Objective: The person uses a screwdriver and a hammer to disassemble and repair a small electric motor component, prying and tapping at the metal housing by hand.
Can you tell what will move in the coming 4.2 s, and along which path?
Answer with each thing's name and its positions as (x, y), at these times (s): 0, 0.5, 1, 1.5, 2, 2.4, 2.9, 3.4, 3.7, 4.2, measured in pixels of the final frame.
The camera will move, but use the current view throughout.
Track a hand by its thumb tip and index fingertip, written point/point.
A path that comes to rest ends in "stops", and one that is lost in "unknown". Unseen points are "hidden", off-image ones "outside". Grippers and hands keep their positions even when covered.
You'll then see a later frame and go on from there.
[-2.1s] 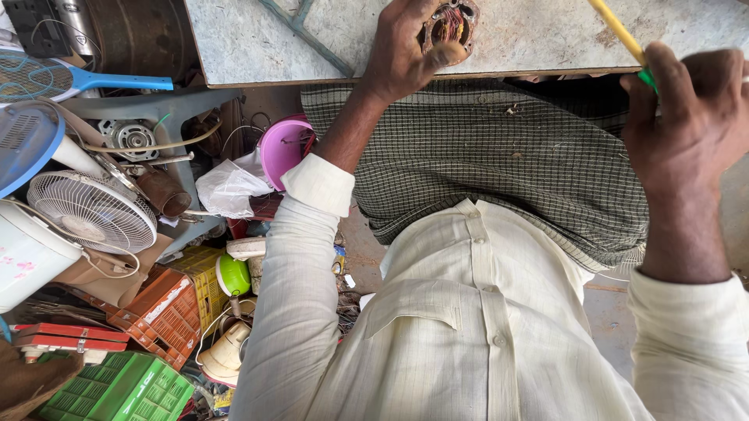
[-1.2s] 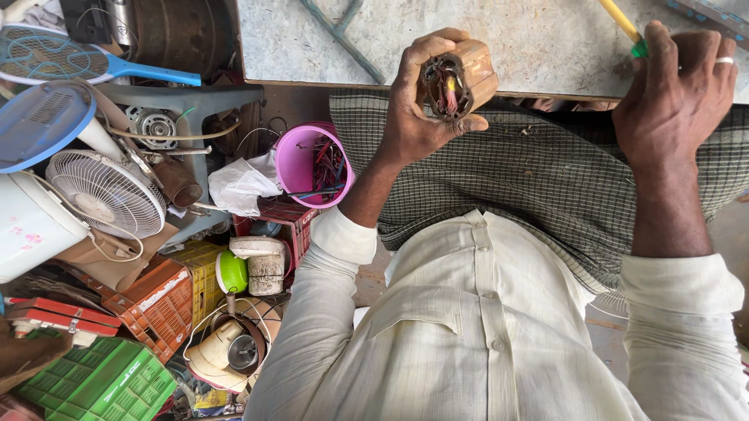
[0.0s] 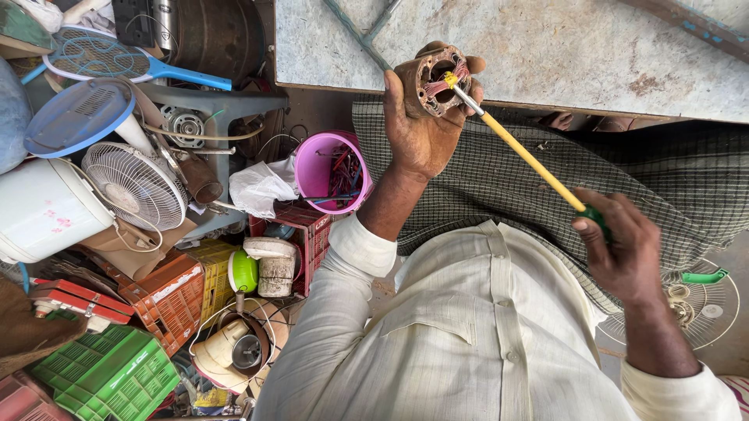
small motor stator with copper windings: (435, 84) (450, 74) (447, 100) (448, 92) (449, 77) (479, 63) (468, 39) (460, 15) (454, 4) (408, 23)
long yellow screwdriver with green handle: (542, 173) (541, 180) (543, 180) (544, 177) (533, 170) (546, 169) (532, 140) (508, 113) (483, 112) (475, 111)
left hand: (384, 76)/(447, 57) (410, 111)/(442, 6) (465, 180)/(500, 66) (469, 154)/(482, 52) (466, 134)/(478, 32) (508, 112)/(507, 22) (492, 34)/(474, 12) outside outside outside/(403, 5)
right hand: (575, 216)/(584, 191) (583, 231)/(555, 222) (596, 237)/(568, 223) (597, 237)/(565, 224) (587, 233)/(555, 219) (584, 236)/(553, 224) (571, 191)/(534, 184) (526, 168)/(503, 168) (485, 165)/(474, 177) (483, 155)/(482, 173)

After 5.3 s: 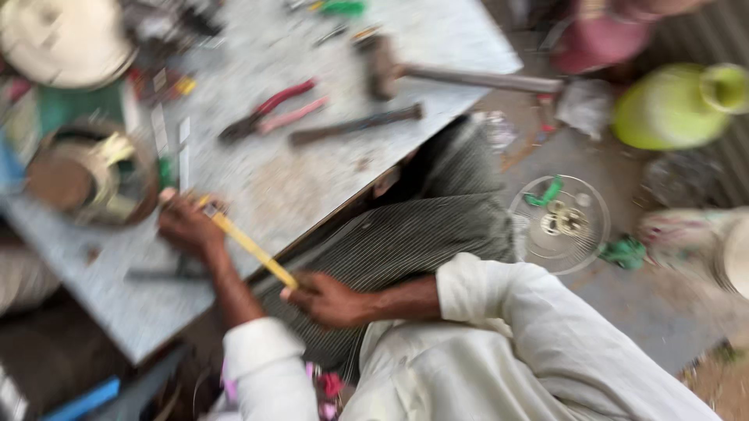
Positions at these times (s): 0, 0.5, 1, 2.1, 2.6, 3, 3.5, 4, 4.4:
small motor stator with copper windings: (205, 210) (205, 239) (209, 232) (227, 230) (233, 238) (235, 239) stops
long yellow screwdriver with green handle: (269, 263) (272, 276) (277, 270) (334, 258) (352, 252) (350, 250) (347, 249) (373, 223) (370, 227)
left hand: (172, 196)/(198, 201) (165, 247)/(185, 226) (175, 246)/(194, 224) (193, 238)/(216, 219) (199, 244)/(222, 228) (206, 244)/(224, 230) (204, 244)/(222, 229) (212, 254)/(221, 226) (271, 235)/(219, 222)
right hand: (284, 294)/(289, 297) (297, 293)/(312, 304) (305, 300)/(319, 308) (377, 283)/(388, 279) (401, 271)/(388, 249) (397, 266)/(382, 246) (394, 265)/(380, 246) (414, 245)/(407, 226) (413, 251)/(406, 231)

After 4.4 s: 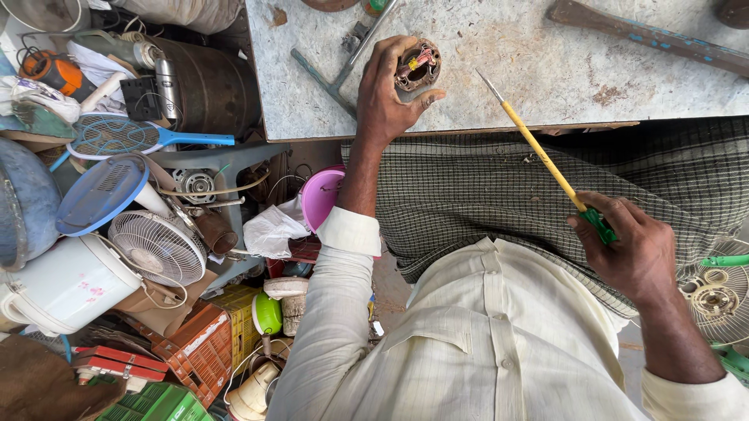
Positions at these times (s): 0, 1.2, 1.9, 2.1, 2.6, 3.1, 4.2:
small motor stator with copper windings: (417, 66) (422, 76) (424, 86) (440, 86) (452, 78) (424, 79) (425, 68)
long yellow screwdriver with green handle: (547, 161) (542, 160) (543, 156) (543, 151) (543, 152) (546, 152) (531, 167)
left hand: (444, 92)/(411, 39) (449, 91)/(428, 63) (450, 102)/(413, 73) (462, 95)/(432, 71) (467, 90)/(448, 63) (451, 88)/(407, 44) (415, 100)/(421, 38)

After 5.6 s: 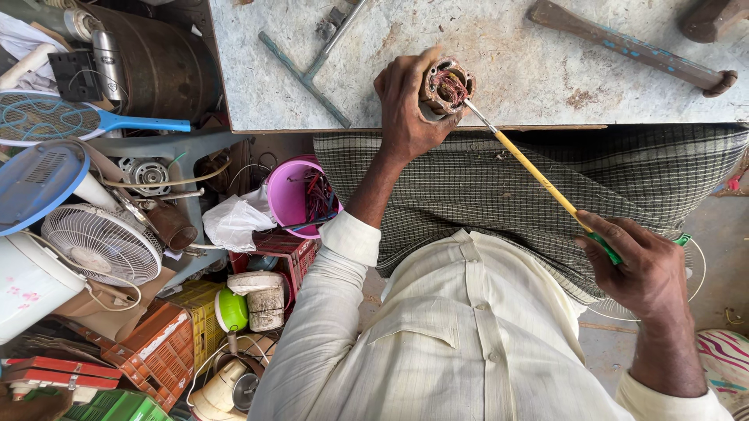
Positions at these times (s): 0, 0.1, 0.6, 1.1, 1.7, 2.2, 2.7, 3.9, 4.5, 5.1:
small motor stator with copper windings: (446, 89) (446, 90) (450, 92) (443, 84) (447, 86) (443, 78) (432, 69) (428, 62) (415, 59) (425, 59)
long yellow screwdriver with green handle: (542, 180) (545, 182) (545, 184) (528, 186) (548, 190) (528, 184) (509, 178) (504, 171) (494, 162) (516, 160)
left hand: (468, 112)/(435, 52) (469, 113)/(440, 58) (466, 115)/(450, 55) (482, 108)/(450, 50) (477, 105)/(455, 52) (472, 93)/(447, 47) (465, 83)/(432, 40) (459, 72)/(426, 31) (451, 59)/(404, 27) (451, 84)/(428, 23)
right hand: (576, 240)/(583, 212) (580, 241)/(587, 212) (579, 240)/(584, 213) (565, 245)/(567, 218) (590, 255)/(584, 218) (561, 244)/(560, 212) (534, 233)/(536, 209) (535, 227)/(530, 200) (530, 218)/(524, 189) (555, 217)/(551, 185)

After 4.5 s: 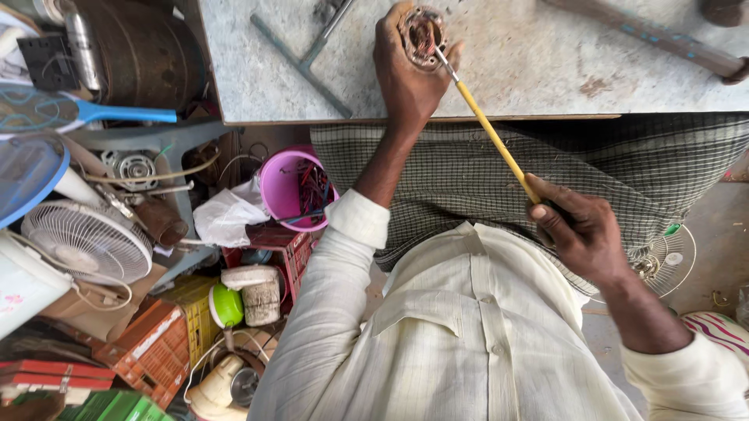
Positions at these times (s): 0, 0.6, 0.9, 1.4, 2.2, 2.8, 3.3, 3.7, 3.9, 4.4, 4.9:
small motor stator with copper windings: (423, 39) (434, 38) (438, 32) (423, 24) (412, 18) (426, 23) (403, 26) (406, 18) (394, 1) outside (412, 30)
long yellow screwdriver with green handle: (503, 150) (526, 148) (524, 145) (496, 140) (475, 136) (522, 126) (499, 132) (508, 158) (490, 156) (462, 154) (526, 145)
left hand: (461, 39)/(412, 3) (461, 67)/outside (465, 52)/outside (453, 38)/outside (448, 26)/outside (450, 46)/outside (443, 58)/outside (365, 35)/outside (339, 19)/outside (305, 24)/outside (391, 34)/outside
right hand: (540, 209)/(534, 178) (566, 208)/(563, 175) (555, 216)/(554, 175) (522, 208)/(523, 173) (493, 204)/(493, 172) (549, 184)/(552, 143) (534, 190)/(534, 157) (539, 242)/(545, 202) (519, 238)/(525, 201) (485, 233)/(491, 197) (557, 210)/(556, 166)

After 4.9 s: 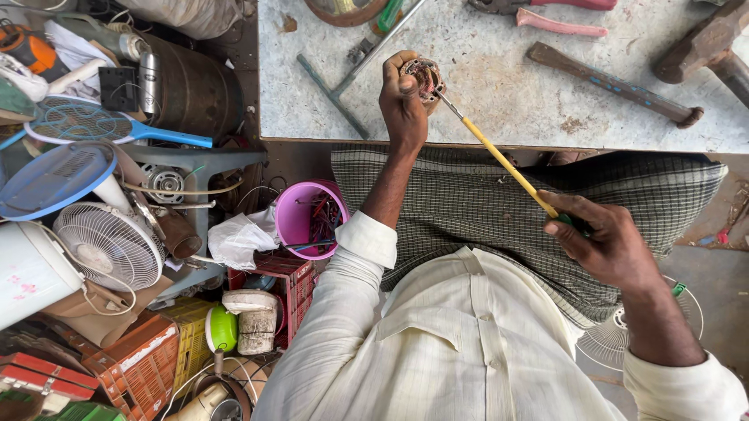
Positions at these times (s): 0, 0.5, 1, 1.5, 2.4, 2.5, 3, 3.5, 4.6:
small motor stator with copper windings: (423, 84) (453, 107) (466, 119) (467, 120) (477, 117) (479, 117) (477, 115) (476, 108) (459, 100)
long yellow screwdriver with green handle: (515, 174) (542, 180) (544, 208) (541, 203) (552, 204) (557, 199) (555, 196) (544, 195) (532, 179)
left hand: (405, 84)/(415, 59) (464, 129)/(441, 74) (490, 135)/(458, 97) (494, 140)/(461, 99) (495, 138)/(484, 86) (496, 139)/(485, 83) (470, 87)/(490, 69) (463, 88)/(481, 70) (440, 79)/(448, 76)
right hand: (544, 230)/(542, 193) (571, 237)/(568, 201) (572, 270)/(573, 231) (570, 272)/(572, 233) (579, 273)/(579, 230) (586, 273)/(584, 230) (584, 263)/(582, 225) (565, 260)/(568, 223) (552, 235)/(554, 198)

